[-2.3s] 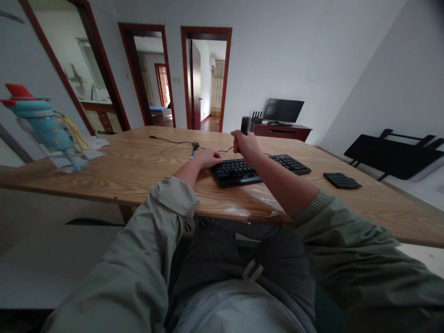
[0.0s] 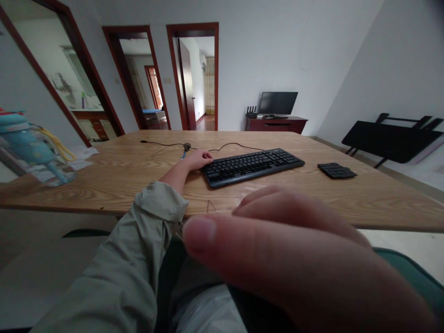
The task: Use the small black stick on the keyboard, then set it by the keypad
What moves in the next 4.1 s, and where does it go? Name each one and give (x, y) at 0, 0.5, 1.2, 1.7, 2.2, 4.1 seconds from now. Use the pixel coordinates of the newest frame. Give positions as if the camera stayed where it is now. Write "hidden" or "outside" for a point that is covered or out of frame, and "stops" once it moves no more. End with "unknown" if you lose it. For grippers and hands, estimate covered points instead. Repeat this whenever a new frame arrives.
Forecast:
small black stick: hidden hidden (240, 164) (239, 160) (348, 137) (361, 182)

